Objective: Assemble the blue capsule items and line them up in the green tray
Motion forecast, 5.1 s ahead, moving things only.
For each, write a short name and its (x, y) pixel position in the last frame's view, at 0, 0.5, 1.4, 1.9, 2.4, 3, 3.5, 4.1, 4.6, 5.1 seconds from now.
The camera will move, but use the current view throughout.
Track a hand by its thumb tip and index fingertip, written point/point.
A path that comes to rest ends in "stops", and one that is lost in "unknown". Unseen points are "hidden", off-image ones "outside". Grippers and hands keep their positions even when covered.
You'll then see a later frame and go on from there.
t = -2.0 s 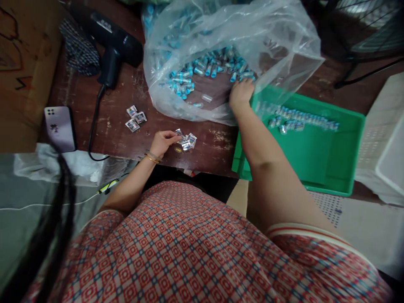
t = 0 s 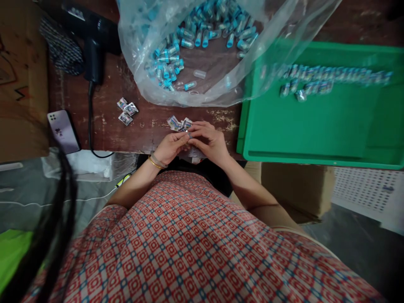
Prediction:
blue-capped clear capsule: (189, 135) (250, 109) hidden hidden hidden hidden hidden hidden hidden hidden
blue-capped clear capsule: (199, 74) (199, 74) (199, 74) (199, 74) (199, 74) (199, 74) (192, 94) (180, 124) (210, 115) (197, 129)
small printed label sleeve: (188, 136) (245, 113) hidden hidden hidden hidden hidden hidden hidden hidden
left hand: (193, 136)/(195, 138) (190, 128)/(192, 121) (177, 130)/(176, 128) (175, 131)/(176, 127) (172, 125)/(174, 129) (170, 125)/(170, 114) (178, 115)/(180, 110) (182, 128)/(185, 123) (168, 118)/(165, 118) (167, 121)/(165, 121)
right hand: (188, 140)/(187, 137) (255, 107)/(253, 104) (197, 134)/(193, 131) (192, 83)/(189, 82) (188, 80)/(183, 79) (207, 64)/(206, 62) (182, 110)/(172, 106) (183, 124)/(182, 124) (209, 115)/(209, 110) (196, 126)/(196, 120)

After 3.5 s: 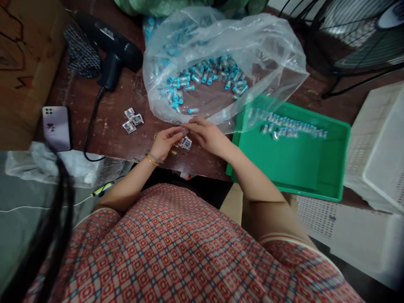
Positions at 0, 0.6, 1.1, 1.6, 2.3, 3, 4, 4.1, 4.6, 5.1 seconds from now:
blue-capped clear capsule: (197, 118) (186, 141) (210, 138) (198, 148) (191, 137) (190, 140) (234, 139) (280, 130) (265, 124) hidden
small printed label sleeve: hidden hidden hidden hidden (180, 141) (188, 143) (231, 142) hidden hidden hidden
left hand: (184, 133)/(185, 128) (188, 145)/(189, 141) (172, 133)/(168, 132) (170, 135)/(168, 135) (184, 141)/(178, 144) (188, 145)/(188, 143) (197, 147)/(194, 147) (192, 147)/(189, 145) (181, 142)/(178, 141) (172, 136)/(170, 138)
right hand: (190, 130)/(182, 125) (188, 142)/(187, 141) (211, 138)/(211, 134) (199, 145)/(198, 140) (189, 135)/(188, 134) (192, 137)/(192, 137) (240, 137)/(238, 132) (274, 131)/(271, 128) (267, 125)/(269, 124) (185, 141)/(182, 139)

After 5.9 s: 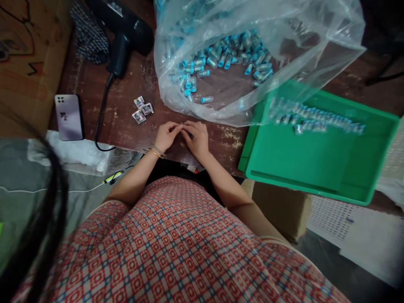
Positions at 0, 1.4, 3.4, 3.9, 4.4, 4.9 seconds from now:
blue-capped clear capsule: (207, 99) (195, 125) (285, 117) hidden hidden hidden
small printed label sleeve: (182, 126) (192, 129) hidden hidden hidden hidden
left hand: (181, 124)/(180, 130) (194, 133)/(189, 133) (185, 131)/(184, 125) (182, 127)/(181, 129) (186, 126)/(182, 134) (183, 124)/(178, 128)
right hand: (183, 128)/(180, 125) (197, 124)/(200, 125) (280, 113)/(285, 114) (192, 133)/(190, 129) (185, 133)/(182, 130) (238, 83)/(239, 97)

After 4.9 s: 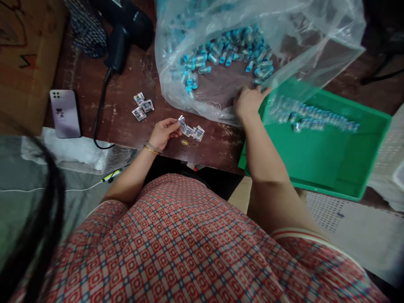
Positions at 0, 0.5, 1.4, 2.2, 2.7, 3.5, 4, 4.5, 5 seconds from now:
blue-capped clear capsule: hidden (201, 128) (205, 131) (199, 140) (203, 143) (288, 106) hidden hidden hidden
small printed label sleeve: (181, 120) (187, 127) (198, 136) (197, 142) (201, 144) hidden hidden hidden hidden
small printed label sleeve: hidden hidden hidden hidden hidden hidden (179, 126) (187, 130) (187, 129)
left hand: (185, 121)/(179, 126) (191, 129)/(188, 131) (199, 141)/(192, 141) (202, 141)/(202, 141) (206, 144)/(206, 141) (196, 135)/(193, 131) (177, 129)/(177, 125) (189, 129)/(182, 131) (190, 130)/(184, 120)
right hand: (239, 80)/(241, 94) (191, 128)/(190, 128) (205, 134)/(207, 126) (195, 147)/(198, 139) (201, 145)/(202, 142) (281, 105)/(282, 104) (179, 129)/(177, 124) (190, 128)/(189, 128) (203, 125)/(201, 131)

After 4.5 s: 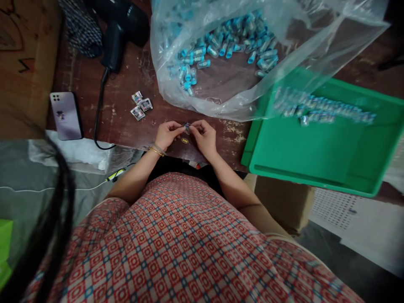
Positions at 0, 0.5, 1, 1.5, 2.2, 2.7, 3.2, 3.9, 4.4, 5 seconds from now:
blue-capped clear capsule: hidden hidden (188, 90) (198, 123) (198, 142) (198, 142) (198, 145) (243, 147) (320, 109) hidden
small printed label sleeve: (187, 128) (186, 127) (182, 129) (191, 135) (196, 147) (197, 145) (197, 147) hidden hidden hidden
left hand: (189, 127)/(182, 129) (189, 128)/(183, 118) (186, 129)/(177, 134) (196, 138)/(185, 143) (202, 141)/(199, 149) (197, 145)/(197, 146) (201, 146)/(202, 144) (236, 148)/(228, 147) (199, 135)/(198, 134) (182, 128)/(179, 127)
right hand: (189, 126)/(189, 126) (203, 122)/(201, 128) (190, 92)/(191, 82) (196, 124)/(199, 120) (198, 143)/(201, 141) (197, 143)/(199, 143) (195, 149)/(196, 147) (245, 150)/(246, 144) (315, 109)/(319, 107) (287, 115)/(300, 103)

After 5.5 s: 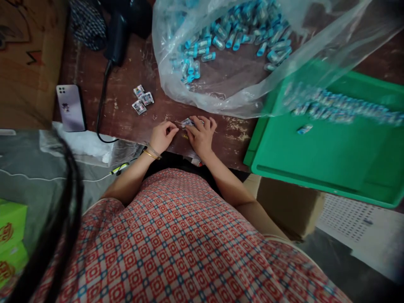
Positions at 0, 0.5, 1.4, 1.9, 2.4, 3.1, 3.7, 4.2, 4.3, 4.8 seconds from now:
blue-capped clear capsule: hidden hidden hidden (196, 89) (192, 112) (188, 132) (203, 132) (364, 132) (391, 120) hidden
small printed label sleeve: hidden (188, 125) (178, 119) (175, 119) (182, 123) (186, 131) hidden hidden hidden hidden
left hand: (179, 129)/(177, 131) (189, 129)/(185, 131) (178, 121)/(176, 124) (179, 122)/(174, 122) (184, 125)/(178, 124) (187, 130)/(189, 132) (204, 129)/(204, 126) (197, 133)/(197, 129) (193, 131)/(193, 128) (190, 127)/(186, 126)
right hand: (187, 129)/(183, 128) (189, 128)/(188, 129) (193, 67)/(198, 58) (193, 85)/(190, 88) (191, 113)/(190, 108) (183, 136)/(185, 131) (195, 140)/(198, 134) (380, 115)/(365, 125) (393, 105)/(378, 111) (199, 134)/(198, 126)

